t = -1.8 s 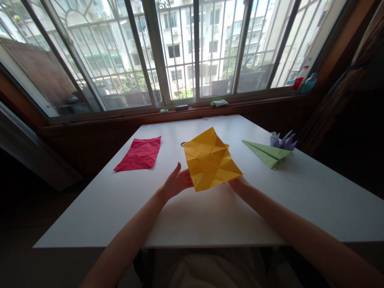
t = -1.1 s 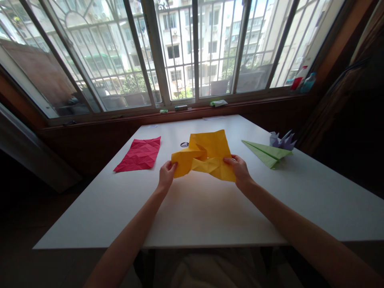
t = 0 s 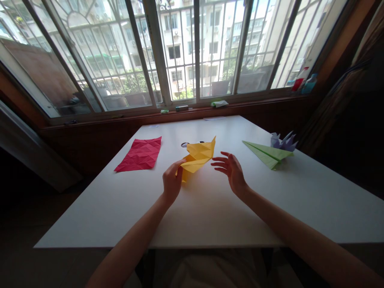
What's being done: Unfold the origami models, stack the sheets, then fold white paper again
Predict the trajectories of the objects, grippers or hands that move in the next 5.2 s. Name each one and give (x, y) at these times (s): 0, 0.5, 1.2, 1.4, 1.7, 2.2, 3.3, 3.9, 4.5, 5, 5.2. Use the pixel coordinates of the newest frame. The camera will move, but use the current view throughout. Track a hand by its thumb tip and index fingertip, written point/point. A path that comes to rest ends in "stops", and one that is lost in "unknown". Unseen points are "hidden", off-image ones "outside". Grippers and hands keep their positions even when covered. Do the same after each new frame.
creased yellow paper sheet: (198, 157) (186, 154) (200, 165) (203, 169) (210, 190) (208, 183) (203, 177) (202, 184) stops
left hand: (181, 166)/(186, 163) (170, 158)/(171, 160) (177, 163)/(175, 162) (172, 161)/(163, 155) (182, 161)/(183, 162) (176, 159)/(176, 160) (197, 180)/(196, 182) (201, 185)/(204, 179) (202, 187)/(203, 177) (199, 184)/(199, 174) (198, 182)/(197, 172)
right hand: (229, 154)/(222, 154) (215, 163)/(217, 156) (226, 157)/(226, 155) (226, 158)/(223, 156) (229, 162)/(223, 158) (231, 160)/(228, 155) (225, 162)/(226, 158) (225, 158)/(229, 149) (205, 185)/(200, 176) stops

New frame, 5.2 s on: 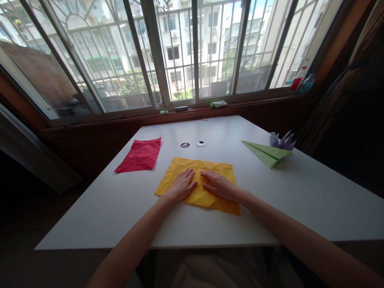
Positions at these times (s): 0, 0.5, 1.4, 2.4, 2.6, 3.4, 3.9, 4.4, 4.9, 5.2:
creased yellow paper sheet: (199, 183) (199, 183) (202, 181) (217, 200) (213, 194) (206, 182) (208, 187) (202, 179) stops
left hand: (197, 182)/(196, 172) (192, 178)/(189, 169) (201, 186)/(198, 173) (191, 176)/(192, 176) (203, 186)/(208, 182) (183, 172)/(178, 165) (177, 171)/(177, 169) (199, 181)/(202, 176) (178, 171)/(173, 165) (182, 173)/(178, 167)
right hand: (204, 185)/(198, 175) (204, 186)/(198, 176) (198, 194)/(196, 177) (215, 170)/(212, 163) (208, 176)/(203, 169) (214, 172)/(216, 162) (215, 171)/(209, 161) (200, 186)/(196, 172) (218, 169)/(222, 159) (224, 164)/(220, 154)

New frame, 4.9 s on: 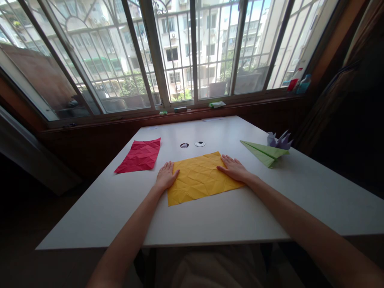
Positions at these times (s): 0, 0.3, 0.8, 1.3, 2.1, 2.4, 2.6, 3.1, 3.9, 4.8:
creased yellow paper sheet: (200, 176) (200, 177) (199, 177) (201, 177) (206, 176) (206, 176) (204, 175) (201, 176) (196, 168) (202, 173)
left hand: (178, 170)/(173, 164) (182, 171)/(179, 165) (186, 174)/(184, 167) (179, 172)/(178, 165) (193, 179)/(190, 170) (191, 178)/(188, 170) (193, 175)/(187, 174) (199, 182)/(201, 173) (197, 177)/(189, 175) (195, 177)/(193, 168)
right hand: (217, 167)/(220, 158) (222, 162)/(218, 153) (202, 179)/(204, 167) (222, 165)/(227, 155) (204, 179)/(205, 167) (217, 168)/(221, 158) (221, 162)/(221, 153) (197, 189)/(196, 172) (215, 166)/(216, 154) (199, 187)/(198, 172)

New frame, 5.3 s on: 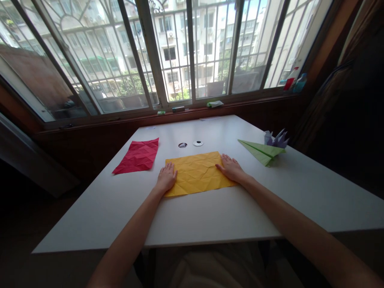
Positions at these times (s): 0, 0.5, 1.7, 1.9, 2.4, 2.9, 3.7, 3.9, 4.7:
left hand: (176, 170)/(174, 164) (191, 177)/(189, 168) (177, 171)/(174, 165) (170, 170)/(169, 165) (188, 173)/(186, 165) (177, 169)/(170, 162) (173, 168)/(166, 164) (174, 169)/(164, 163) (173, 169)/(162, 163)
right hand: (217, 163)/(220, 155) (198, 177)/(199, 167) (207, 169)/(210, 160) (216, 163)/(219, 158) (196, 177)/(192, 169) (200, 174)/(200, 163) unknown

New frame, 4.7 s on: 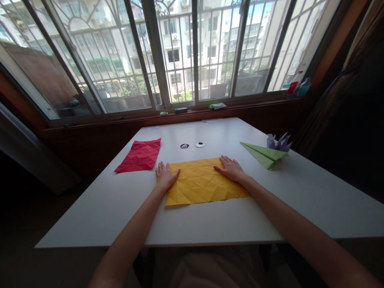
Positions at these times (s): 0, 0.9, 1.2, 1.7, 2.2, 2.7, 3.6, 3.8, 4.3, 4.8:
creased yellow paper sheet: (200, 180) (201, 178) (199, 178) (201, 178) (200, 171) (200, 170) (201, 164) (199, 166) (201, 174) (202, 176)
left hand: (178, 169)/(167, 164) (198, 179)/(198, 168) (198, 179)/(196, 168) (186, 174)/(182, 166) (199, 180)/(199, 171) (189, 176)/(182, 168) (197, 180)/(197, 171) (184, 173)/(181, 166) (192, 175)/(192, 173) (201, 181)/(201, 172)
right hand: (215, 166)/(220, 158) (198, 182)/(196, 168) (202, 178)/(202, 168) (212, 169)/(217, 167) (197, 184)/(195, 173) (205, 179)/(215, 166) (198, 189)/(197, 172) (206, 177)/(210, 165) (210, 169)/(209, 161) (201, 181)/(197, 171)

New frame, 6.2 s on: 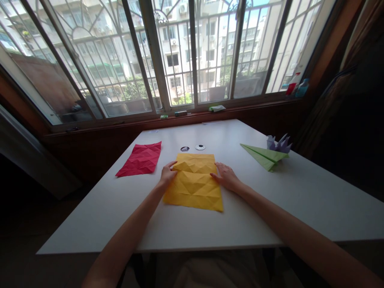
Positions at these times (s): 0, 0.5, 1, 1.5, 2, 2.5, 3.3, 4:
creased yellow paper sheet: (195, 178) (162, 168) (134, 160) (136, 158) (140, 160) stops
green paper airplane: (266, 157) (266, 157) (266, 157) (266, 157) (266, 157) (269, 155) (204, 172) (200, 185)
right hand: (211, 174)/(214, 164) (210, 173)/(213, 164) (210, 174)/(212, 166) (213, 174)/(214, 166) (242, 154)/(244, 146) (247, 153)/(251, 145) (201, 175)/(201, 168) (195, 176)/(197, 173)

